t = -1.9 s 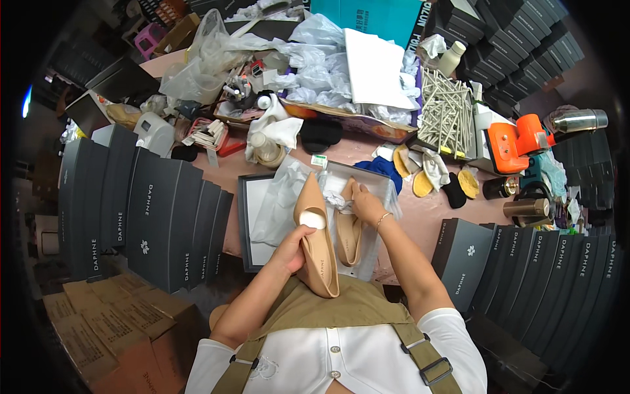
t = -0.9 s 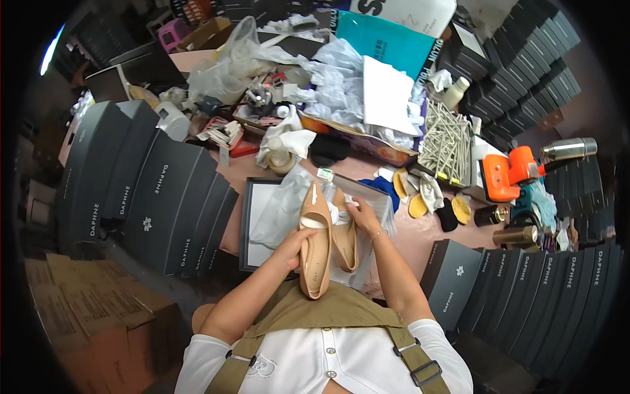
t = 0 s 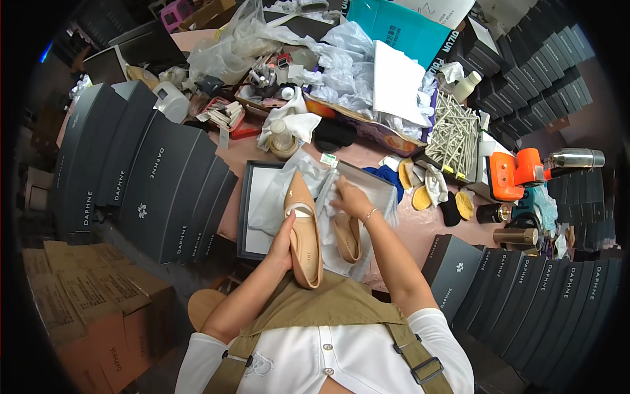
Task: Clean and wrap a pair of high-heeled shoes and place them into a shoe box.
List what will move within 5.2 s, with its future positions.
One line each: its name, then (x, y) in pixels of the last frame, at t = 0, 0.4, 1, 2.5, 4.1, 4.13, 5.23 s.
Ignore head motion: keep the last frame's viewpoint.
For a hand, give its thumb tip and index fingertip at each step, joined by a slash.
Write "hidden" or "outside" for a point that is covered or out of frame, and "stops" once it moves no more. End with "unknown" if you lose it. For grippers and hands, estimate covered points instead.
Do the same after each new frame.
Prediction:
beige high-heeled shoe: (303, 231) (317, 233) (325, 235) (343, 235) stops
beige high-heeled shoe: (346, 230) (346, 230) hidden (423, 241) (382, 234) (381, 235) (396, 241)
crumpled paper wad: (332, 200) (315, 217) (325, 214) hidden (350, 207) (350, 209) hidden
left hand: (289, 211)/(312, 219) (302, 207)/(322, 210) (317, 218)/(330, 218) (326, 238)/(342, 242) (327, 256)/(320, 221) (328, 259)/(320, 224) (336, 273)/(330, 236)
right hand: (336, 203)/(335, 182) (324, 225)/(325, 216) (325, 218)/(344, 182) (423, 251)/(408, 252) (369, 263)/(404, 234) (368, 265)/(406, 236) (356, 277)/(380, 238)

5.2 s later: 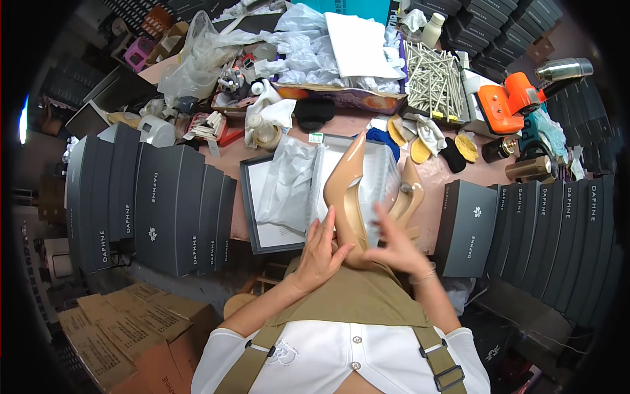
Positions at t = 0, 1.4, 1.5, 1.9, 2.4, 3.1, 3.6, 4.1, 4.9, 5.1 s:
beige high-heeled shoe: (346, 204) (360, 307) (349, 304) (330, 340) (405, 250) (388, 192) (363, 190) (320, 160) (387, 188) (339, 195)
white dust bag: (285, 185) (328, 180) (326, 185) (335, 202) (353, 183) (376, 176) (356, 190) (313, 163) (375, 194) (335, 198)
white dust bag: hidden hidden hidden hidden hidden hidden hidden hidden (361, 101) (347, 119)
left hand: (347, 245)/(331, 208) (317, 210)/(313, 200) (312, 219)/(313, 204) (308, 210)/(299, 216) (318, 201)/(313, 206) (362, 239)/(371, 232) (308, 239)/(314, 216) (309, 199)/(312, 189) (327, 121)/(329, 126) (320, 144)/(316, 148)
right hand: (370, 246)/(387, 201) (397, 315)/(380, 275) (377, 308)/(369, 268) (377, 340)/(360, 302) (386, 257)/(378, 229) (383, 215)/(378, 195) (347, 213)/(348, 195) (336, 251)/(335, 219) (377, 219)/(380, 197) (342, 206)/(359, 184)

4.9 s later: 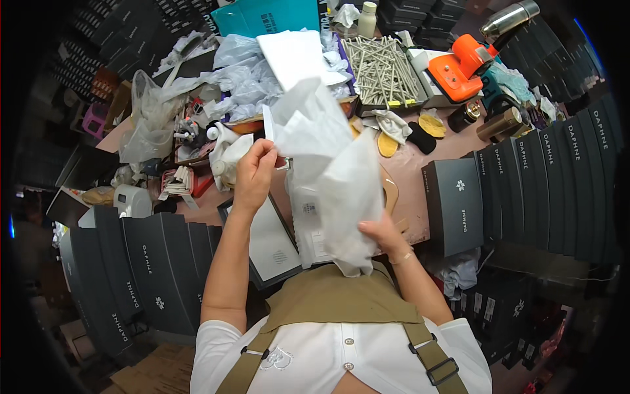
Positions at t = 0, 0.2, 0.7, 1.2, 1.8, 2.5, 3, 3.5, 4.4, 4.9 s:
beige high-heeled shoe: (356, 202) (316, 218) hidden hidden (322, 222) (322, 222) (322, 222) (322, 222) (318, 217) hidden
beige high-heeled shoe: (390, 199) (390, 199) (390, 199) (407, 199) (436, 250) (401, 217) (407, 209) (412, 215) (397, 188) (397, 188)
white dust bag: (350, 205) (316, 219) (329, 227) (345, 236) (345, 236) (345, 236) (345, 236) (345, 236) (327, 217) hidden
white dust bag: (307, 122) (298, 147) (311, 195) (352, 179) (366, 146) (371, 171) (402, 201) (407, 216) (394, 194) (394, 194)
white ribbed foam sheet: (307, 212) (307, 212) (307, 212) (307, 212) (307, 212) (307, 212) (307, 212) (307, 212) (289, 222) (336, 211)
left hand: (280, 153)/(284, 157) (280, 180)/(278, 184) (275, 215)/(266, 198) (310, 182)/(312, 162) (345, 141)/(339, 102) (353, 195)/(354, 186) (391, 243)/(403, 241) (389, 279)/(400, 271) (310, 260)/(307, 258) (334, 236)/(322, 209)
right hand: (360, 229)/(358, 204) (325, 223)/(335, 197) (327, 234)/(324, 207) (393, 232)/(404, 220) (488, 291)/(469, 274) (454, 236)/(427, 227) (424, 234)/(415, 222) (403, 243)/(404, 219) (333, 231)/(335, 218) (362, 221)/(361, 206)

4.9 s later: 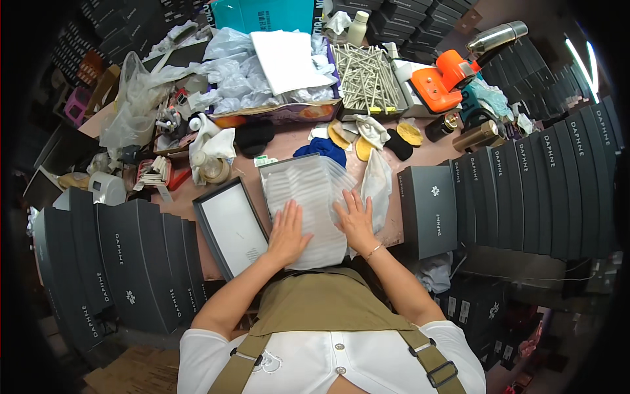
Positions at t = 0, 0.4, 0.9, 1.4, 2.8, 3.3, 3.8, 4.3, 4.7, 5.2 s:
beige high-heeled shoe: (377, 189) (389, 203) (314, 209) (310, 203) hidden hidden hidden hidden hidden hidden
white dust bag: (376, 191) (391, 206) (318, 211) (310, 205) hidden hidden hidden hidden hidden hidden
white ribbed foam sheet: (313, 210) (308, 199) (286, 203) (286, 203) (284, 219) (314, 238) hidden hidden hidden hidden
dark gray shoe box base: (305, 212) (305, 212) (305, 212) (305, 212) (305, 212) (305, 212) (288, 226) (433, 216) (424, 210) (427, 207)
dark gray shoe box lid: (233, 230) (233, 230) (233, 230) (233, 230) (229, 234) (254, 245) (288, 221) (448, 207) (448, 206) (451, 201)
dark gray shoe box lid: (125, 268) (125, 268) (125, 268) (125, 268) (125, 268) (125, 268) (125, 268) (125, 268) (125, 268) (127, 253)
left hand: (309, 235)/(299, 207) (327, 222)/(313, 195) (313, 236)/(320, 223) (307, 198)/(287, 186) (269, 249)/(264, 252) (250, 289)/(258, 288) (263, 235)/(259, 232) (398, 261)/(395, 239) (300, 251)/(298, 235) (122, 288)/(111, 284)
right hand: (338, 221)/(338, 206) (400, 186)/(401, 188) (314, 279)/(313, 278) (319, 233)/(330, 207) (288, 240)/(286, 209) (316, 216)/(308, 202) (300, 201)/(309, 199) (452, 209)/(457, 196) (449, 251)/(440, 242) (310, 260)/(305, 258)

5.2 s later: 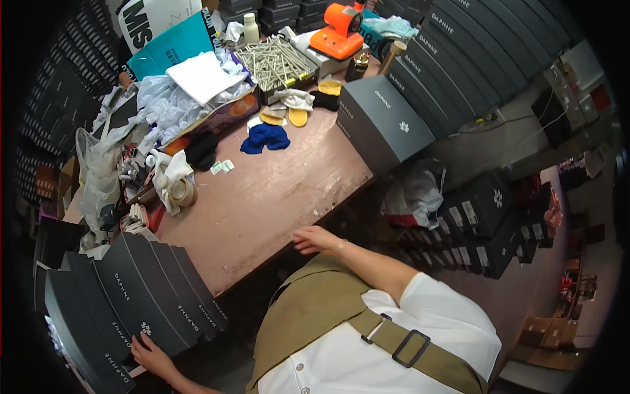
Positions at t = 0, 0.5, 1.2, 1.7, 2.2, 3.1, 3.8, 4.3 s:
dark gray shoe box lid: (136, 300) (175, 264) (276, 182) (230, 237) (221, 244) stops
dark gray shoe box base: (157, 295) (189, 272) (283, 190) (281, 184) stops
white ribbed foam sheet: hidden hidden hidden (280, 183) (281, 185) (251, 210) (275, 186) (274, 191)
shoe in a white dust bag: hidden hidden hidden hidden hidden (279, 184) (335, 141) (329, 136)
small white and blue sachet: hidden hidden hidden hidden hidden (276, 155) (293, 138) hidden
left hand: (143, 335)/(134, 338) (192, 304)/(197, 310) (256, 210)/(265, 211) (202, 259)/(197, 258) (304, 224)/(301, 216) (262, 216)/(251, 206) (296, 166)/(298, 155) (299, 226)/(299, 222)
right hand: (296, 231)/(293, 234) (230, 233)/(219, 239) (306, 155)/(302, 167) (293, 193)/(289, 164) (309, 189)/(307, 181) (298, 197)/(289, 193) (343, 157)/(341, 143) (280, 157)/(271, 148)

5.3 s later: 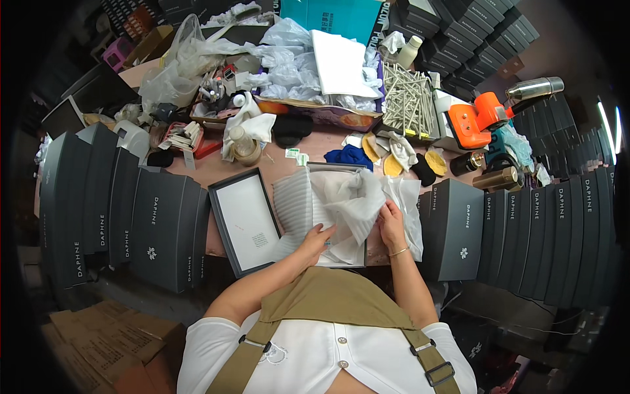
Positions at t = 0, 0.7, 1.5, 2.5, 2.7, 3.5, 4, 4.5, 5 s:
dark gray shoe box base: (336, 216) (336, 216) (323, 219) (328, 218) (328, 216) (325, 218) stops
white ribbed foam sheet: (345, 212) (391, 197) (346, 211) (343, 215) (349, 205) (349, 214) (302, 224) stops
shoe in a white dust bag: (330, 189) (330, 189) (330, 189) (330, 189) (330, 189) (330, 189) (330, 212) (310, 226) (279, 203)
left hand: (334, 227)/(325, 224) (307, 213)/(301, 209) (307, 228)/(298, 209) (308, 243)/(309, 233) (311, 239)/(311, 227) (310, 246)/(308, 240) (315, 253)/(314, 252) (296, 202)/(313, 202) (273, 196)/(278, 190)
right hand: (379, 207)/(376, 203) (369, 207)/(375, 186) (367, 193)/(371, 185) (351, 198)/(352, 190) (288, 254)/(275, 236) (266, 321)/(245, 312) (330, 204)/(330, 184) (322, 180)/(325, 180) (318, 239)/(314, 232)

